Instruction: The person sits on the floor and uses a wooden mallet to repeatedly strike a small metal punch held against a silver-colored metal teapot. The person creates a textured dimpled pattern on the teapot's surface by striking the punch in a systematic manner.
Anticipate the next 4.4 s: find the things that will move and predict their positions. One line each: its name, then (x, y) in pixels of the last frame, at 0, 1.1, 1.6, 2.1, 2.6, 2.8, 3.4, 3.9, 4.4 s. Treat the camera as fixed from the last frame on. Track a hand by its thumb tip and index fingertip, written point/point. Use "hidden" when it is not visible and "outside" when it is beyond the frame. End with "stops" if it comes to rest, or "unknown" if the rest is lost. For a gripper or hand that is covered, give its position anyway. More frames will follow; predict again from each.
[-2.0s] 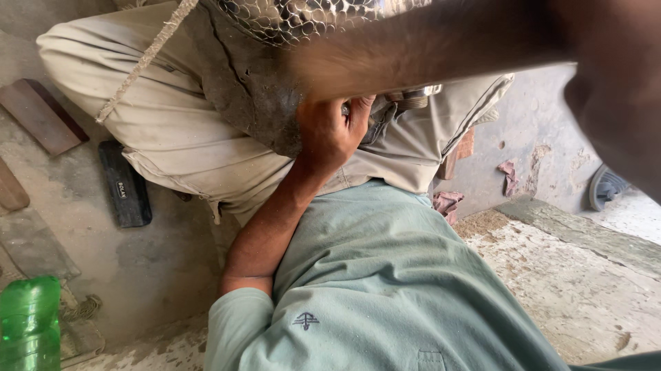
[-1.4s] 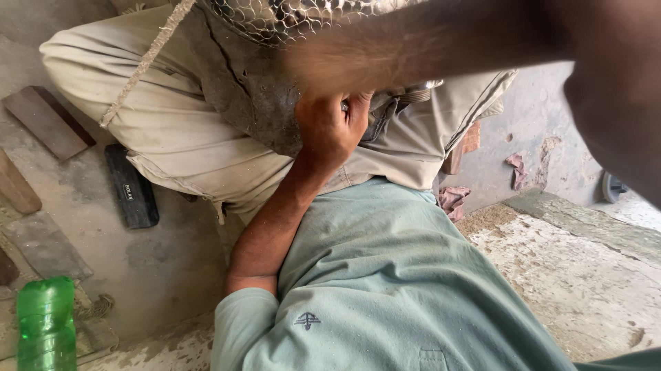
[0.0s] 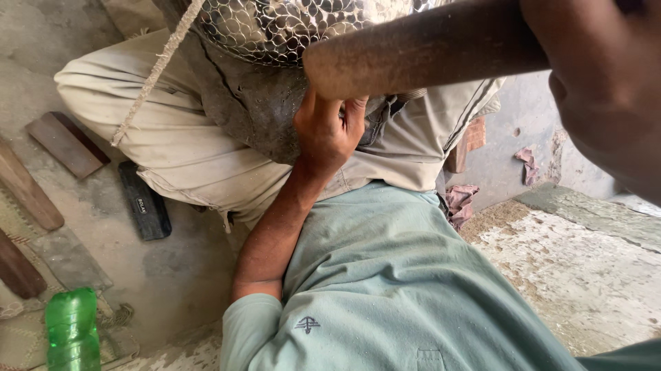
flat wooden mallet: (444, 45) (492, 52) (445, 60) (472, 40) (473, 43) (472, 44) (464, 43) (474, 30) (479, 55)
left hand: (360, 93)/(351, 84) (367, 91)/(351, 77) (375, 89)/(365, 79) (375, 86)/(368, 79) (377, 90)/(372, 82) (377, 85)/(369, 73) (377, 87)/(368, 74) (368, 90)/(363, 76) (374, 85)/(367, 67)
right hand: (569, 61)/outside (599, 75)/(600, 19) (592, 63)/(582, 10) (604, 47)/outside (602, 47)/outside (601, 49)/(572, 5) (594, 39)/outside (585, 39)/outside (597, 41)/(582, 1)

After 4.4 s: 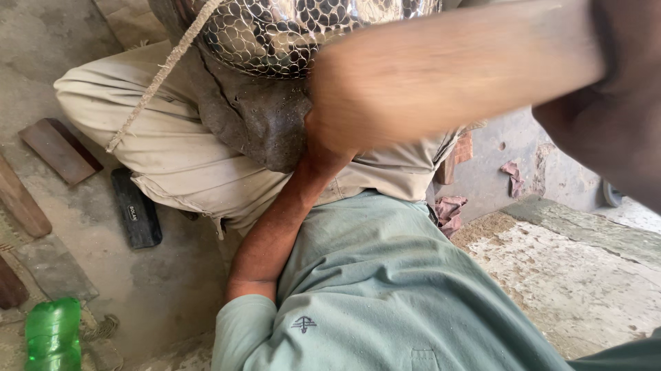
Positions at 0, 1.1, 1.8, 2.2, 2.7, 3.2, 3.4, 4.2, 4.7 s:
flat wooden mallet: (465, 70) (516, 51) (517, 45) outside (300, 10) (325, 55) (342, 22) (337, 34) (347, 28)
small punch with light wooden handle: hidden (243, 142) (254, 48) (305, 61) hidden hidden hidden hidden hidden
left hand: (368, 97)/(361, 80) (270, 139)/(241, 131) (284, 51)/(250, 32) (334, 42)/(313, 32) (332, 53)/(323, 41) (327, 40)/(326, 24) (344, 29)/(343, 30) (346, 65)/(350, 67) (344, 57)/(345, 47)
right hand: (570, 60)/(554, 24) (463, 96)/(476, 86) (463, 99)/(475, 92) (483, 79)/(507, 51) outside outside outside outside outside

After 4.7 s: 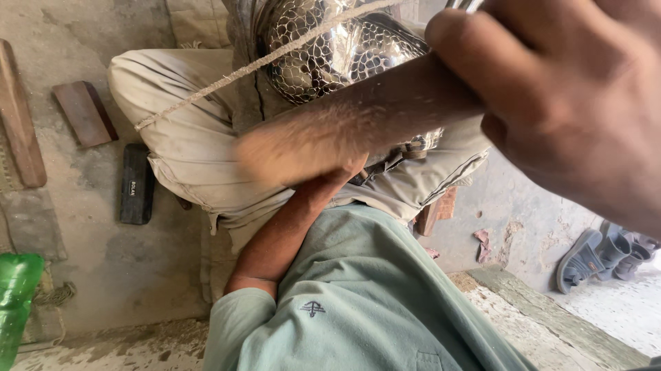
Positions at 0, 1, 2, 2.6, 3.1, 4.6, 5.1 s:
flat wooden mallet: (377, 113) (410, 105) (432, 105) (420, 110) (425, 133) (433, 136) (419, 147)
left hand: (362, 116)/(366, 109) (369, 121)/(369, 106) (382, 106)/(382, 100) (389, 107)/(387, 96) (390, 105)/(387, 93) (391, 112)/(390, 103) (387, 110)/(378, 97)
right hand: (455, 77)/(460, 49) (485, 94)/(474, 64) (494, 81)/(498, 60) (507, 85)/(526, 64) (502, 95)/(502, 70) (501, 113)/(519, 96) (516, 108)/(541, 93)

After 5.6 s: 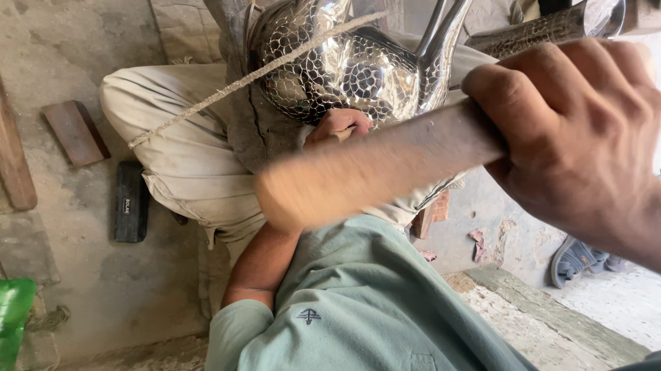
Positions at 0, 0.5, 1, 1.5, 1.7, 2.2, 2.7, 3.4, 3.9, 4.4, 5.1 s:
flat wooden mallet: (398, 163) (417, 120) (417, 112) (410, 112) (365, 129) (365, 129) (384, 113) (413, 119) (414, 120) (413, 124) (409, 123)
small punch with light wooden handle: (341, 135) (336, 148) (331, 161) hidden hidden hidden hidden hidden hidden hidden hidden
left hand: (369, 136)/(364, 127) (360, 126)/(356, 117) (362, 129)/(346, 115) (361, 137)/(346, 115) (359, 133)/(356, 114) (368, 125)/(369, 99) (362, 132)/(367, 109) (366, 124)/(363, 108) (362, 126)/(366, 112) (365, 131)/(369, 116) (364, 133)/(372, 112)
right hand: (467, 105)/(474, 78) (471, 116)/(491, 85) (487, 121)/(482, 67) (492, 106)/(459, 49) (474, 115)/(433, 60) (475, 93)/(438, 52) (473, 104)/(425, 71) (484, 108)/(431, 76) (479, 116)/(435, 86) (478, 110)/(434, 78) (485, 102)/(445, 72)

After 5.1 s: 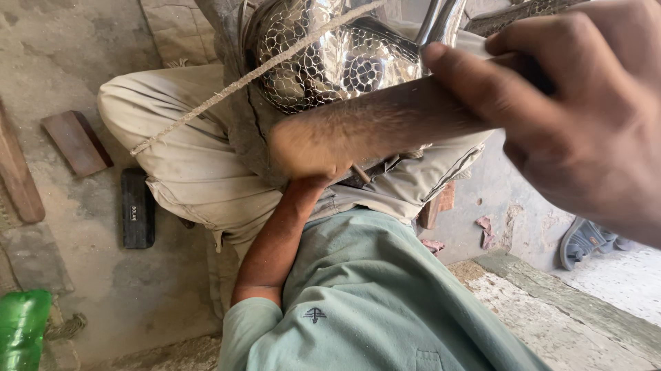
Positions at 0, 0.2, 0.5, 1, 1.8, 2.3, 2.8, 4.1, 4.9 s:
flat wooden mallet: (408, 115) (417, 111) (408, 136) (410, 121) (429, 110) (441, 131) (496, 32) (467, 127) outside
small punch with light wooden handle: hidden hidden hidden hidden hidden (257, 149) (228, 77) (270, 125) (213, 81)
silver patterned metal animal-shaped vessel: (346, 64) (346, 64) (346, 64) (346, 64) (346, 64) (346, 64) (336, 79) (341, 95) (325, 60)
left hand: (363, 126)/(371, 104) (364, 126)/(373, 99) (364, 125)/(369, 100) (362, 120)/(364, 99) (365, 133)/(354, 113) (293, 134)/(265, 129) (251, 81)/(236, 65) (263, 137)/(257, 132) (231, 83)/(217, 74)
right hand: (486, 89)/(442, 61) (481, 85)/(444, 59) (494, 92)/(453, 66) (499, 89)/(472, 62) (525, 99)/(503, 41) (527, 121)/(541, 84) (443, 103)/(445, 90) (443, 160)/(444, 152) (490, 63)/(507, 46)

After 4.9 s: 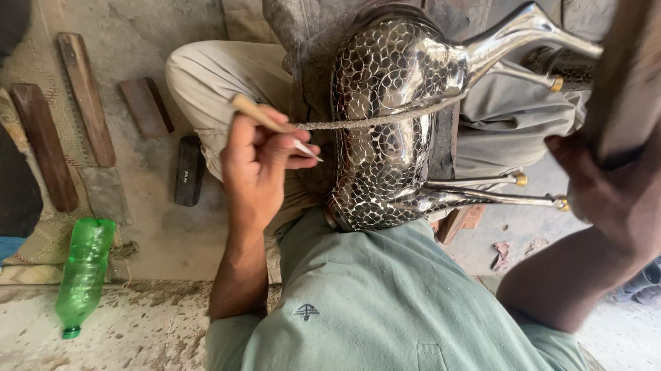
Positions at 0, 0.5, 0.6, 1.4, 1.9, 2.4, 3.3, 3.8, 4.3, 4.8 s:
flat wooden mallet: (625, 82) (588, 58) (504, 78) (439, 78) (426, 92) (480, 67) (477, 114) (475, 128) (491, 94) (559, 54)
small punch with light wooden handle: (277, 126) (343, 131) (347, 134) (350, 131) (348, 140) (362, 124) hidden hidden (352, 117) (365, 112)
left hand: (292, 132)/(281, 116) (367, 150)/(355, 134) (368, 152)/(356, 137) (367, 147)/(354, 137) (364, 150)/(352, 138) (371, 147)/(371, 122) (376, 147)/(374, 122) (373, 150)/(369, 126) (366, 139)/(361, 122) (374, 141)/(368, 114)
right hand: (550, 155)/(576, 138) (532, 138)/(549, 104) (530, 118)/(541, 78) (540, 76)/(508, 23) (518, 79)/(506, 45) (559, 92)/(546, 38) (573, 134)/(561, 59) (564, 148)/(553, 83) (563, 124)/(559, 69) (552, 73)/(522, 50)

